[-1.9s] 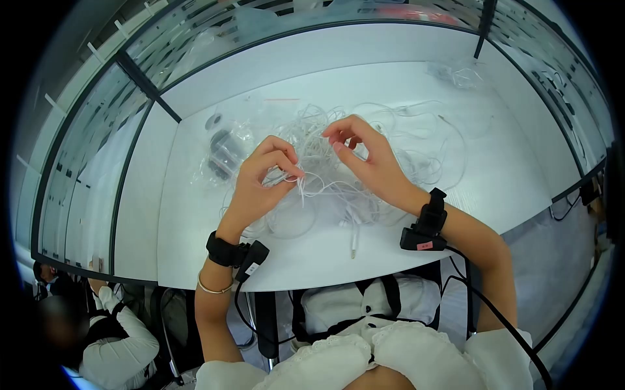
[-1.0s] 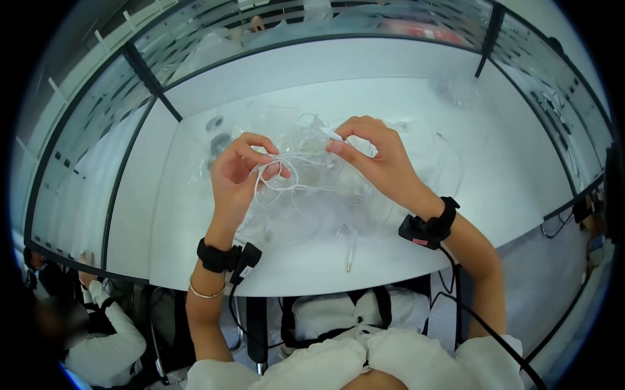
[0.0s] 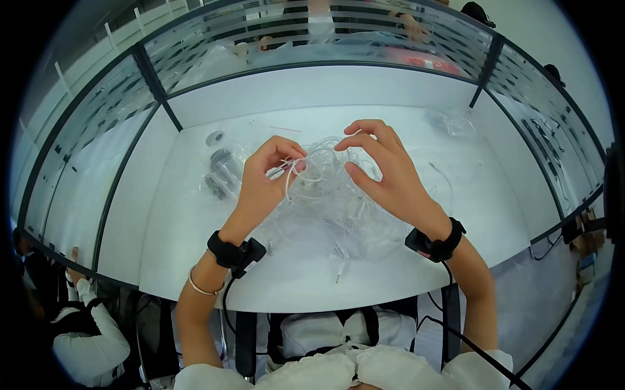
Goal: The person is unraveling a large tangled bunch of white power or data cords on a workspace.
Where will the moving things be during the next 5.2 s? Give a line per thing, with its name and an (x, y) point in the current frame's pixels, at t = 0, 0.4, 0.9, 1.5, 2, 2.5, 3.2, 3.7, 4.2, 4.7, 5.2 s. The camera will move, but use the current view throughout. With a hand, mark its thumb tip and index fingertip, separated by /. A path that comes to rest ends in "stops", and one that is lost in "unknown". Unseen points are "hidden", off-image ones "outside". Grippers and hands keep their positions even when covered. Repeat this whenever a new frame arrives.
tangled bunch of white earphone cords: (324, 190) (316, 186) (306, 188) (330, 195) (330, 195) (323, 195) (317, 202) (306, 195) (311, 194) (310, 198) (315, 203)
left hand: (303, 163)/(298, 158) (267, 149)/(262, 148) (259, 148)/(254, 148) (290, 182)/(304, 167) (301, 184)/(298, 184) (295, 167)/(301, 172) (299, 169)/(295, 170) (268, 146)/(273, 151) (298, 176)/(292, 157) (301, 174)/(283, 170) (303, 181)/(293, 174)
right hand: (353, 167)/(346, 151) (363, 192)/(363, 195) (340, 215)/(341, 206) (435, 132)/(428, 141) (419, 131)/(409, 142) (365, 172)/(362, 153) (311, 188)/(318, 186) (326, 161)/(328, 162) (315, 136)/(318, 137) (324, 143)/(321, 146) (327, 148)/(324, 153)

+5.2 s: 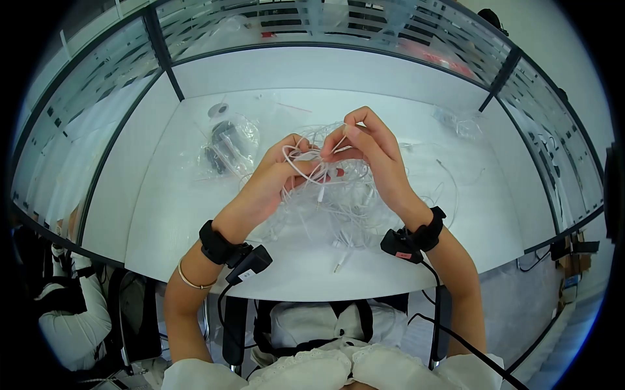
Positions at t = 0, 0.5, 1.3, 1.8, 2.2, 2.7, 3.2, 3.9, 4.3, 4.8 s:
tangled bunch of white earphone cords: (330, 185) (330, 183) (331, 182) (333, 180) (333, 184) (333, 180) (336, 182) (339, 182) (345, 179) (348, 179)
left hand: (318, 161)/(307, 152) (316, 161)/(306, 136) (305, 159)/(300, 133) (304, 159)/(303, 137) (311, 166)/(308, 138) (300, 162)/(304, 137) (317, 173)/(310, 150) (319, 166)/(305, 150) (315, 156)/(313, 140) (277, 140)/(283, 130)
right hand: (351, 127)/(346, 133) (371, 132)/(365, 137) (365, 141)/(359, 147) (369, 135)/(362, 143) (359, 151)/(355, 157) (371, 138)/(365, 143) (363, 120)/(352, 130) (358, 113)/(348, 122) (378, 98)/(370, 116) (421, 94)/(415, 98)

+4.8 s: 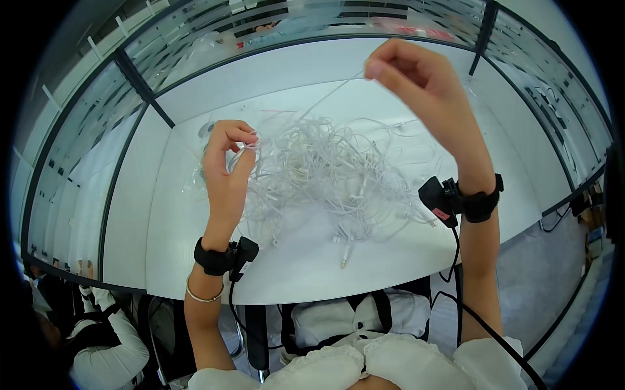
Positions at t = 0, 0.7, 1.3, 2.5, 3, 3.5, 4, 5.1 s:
tangled bunch of white earphone cords: (320, 175) (330, 172) (340, 172) (310, 170) (308, 176) (305, 173) (309, 168) (308, 164)
left hand: (250, 151)/(252, 140) (249, 146)/(250, 112) (303, 90)/(299, 94) (267, 85)/(265, 91) (276, 79)/(282, 90) (276, 84)/(276, 86) (286, 118)/(290, 105) (259, 78)/(263, 91)
right hand: (373, 70)/(371, 75) (419, 25)/(401, 34) (351, 121)/(342, 129) (366, 64)/(349, 47) (295, 122)/(301, 115) (299, 101)/(303, 105) (311, 84)/(310, 93) (334, 44)/(337, 103)

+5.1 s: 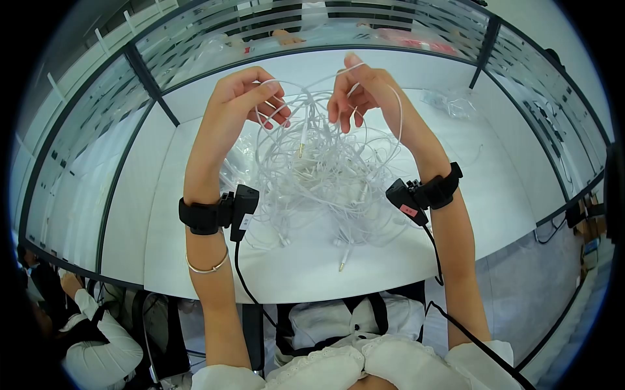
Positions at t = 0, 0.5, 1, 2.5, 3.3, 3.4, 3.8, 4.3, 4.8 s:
tangled bunch of white earphone cords: (318, 168) (318, 178) (321, 172) (326, 177) (324, 178) (324, 178) (323, 177) (323, 177) (315, 183)
left hand: (276, 84)/(278, 96) (314, 123)/(311, 106) (289, 93)/(278, 99) (306, 125)/(303, 121) (288, 135)/(305, 117) (288, 134)/(304, 114) (299, 121)/(296, 111) (289, 112)/(286, 109) (266, 173)/(281, 153)
right hand: (350, 58)/(347, 113) (335, 66)/(327, 114) (345, 70)/(352, 98) (413, 30)/(396, 70) (424, 35)/(372, 36) (417, 43)/(367, 39) (397, 57)/(357, 53) (368, 124)/(338, 127) (351, 206)/(337, 211)

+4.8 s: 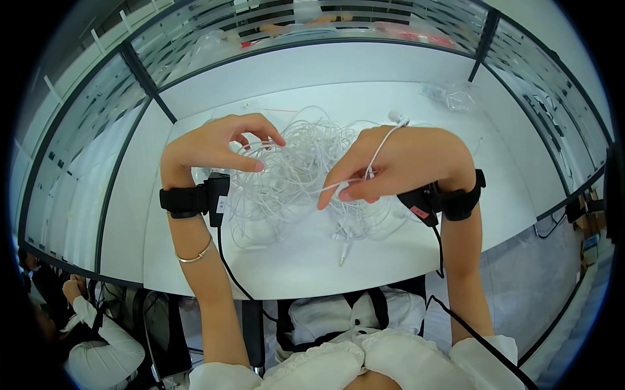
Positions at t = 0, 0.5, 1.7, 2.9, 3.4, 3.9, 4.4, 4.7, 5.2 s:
tangled bunch of white earphone cords: (311, 175) (306, 174) (303, 168) (318, 174) (322, 170) (315, 170) (313, 172) (314, 170) (320, 170)
left hand: (261, 167)/(277, 146) (269, 168)/(266, 157) (265, 75)/(274, 85) (286, 118)/(284, 105) (280, 113)/(273, 114) (267, 110)/(262, 114) (269, 108)/(263, 114) (278, 115)/(270, 117) (291, 119)/(281, 111)
right hand: (348, 199)/(334, 204) (338, 213)/(324, 215) (320, 161)/(311, 151) (424, 65)/(410, 68) (445, 79)/(430, 80) (473, 72)/(469, 62) (504, 83)/(505, 80) (452, 123)/(453, 114) (427, 91)/(408, 65)

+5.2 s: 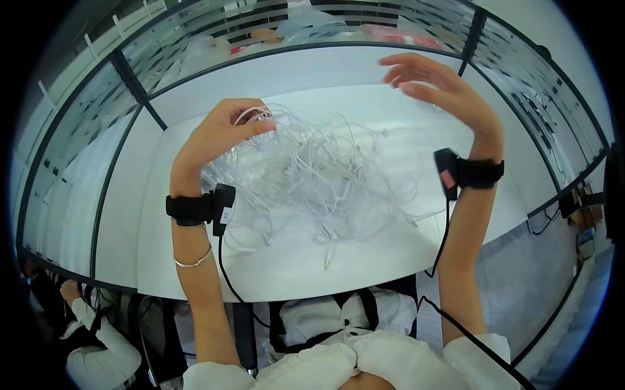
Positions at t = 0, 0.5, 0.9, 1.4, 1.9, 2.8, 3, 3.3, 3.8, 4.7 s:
tangled bunch of white earphone cords: (303, 174) (306, 183) (306, 188) stops
left hand: (273, 125)/(264, 118) (283, 172)/(280, 168) (283, 185)/(286, 177) (275, 174)/(279, 177) (281, 178)/(285, 178) (266, 168)/(274, 168) (263, 165)/(271, 165) (265, 164)/(272, 167) (277, 174)/(279, 171) (287, 189)/(286, 168)
right hand: (405, 93)/(386, 68) (323, 175)/(327, 179) (336, 155)/(337, 158) (330, 166)/(330, 168) (336, 158)/(337, 161) (333, 169)/(333, 169) (334, 167)/(334, 166) (329, 180)/(330, 179) (327, 183)/(326, 184) (321, 194)/(317, 190)

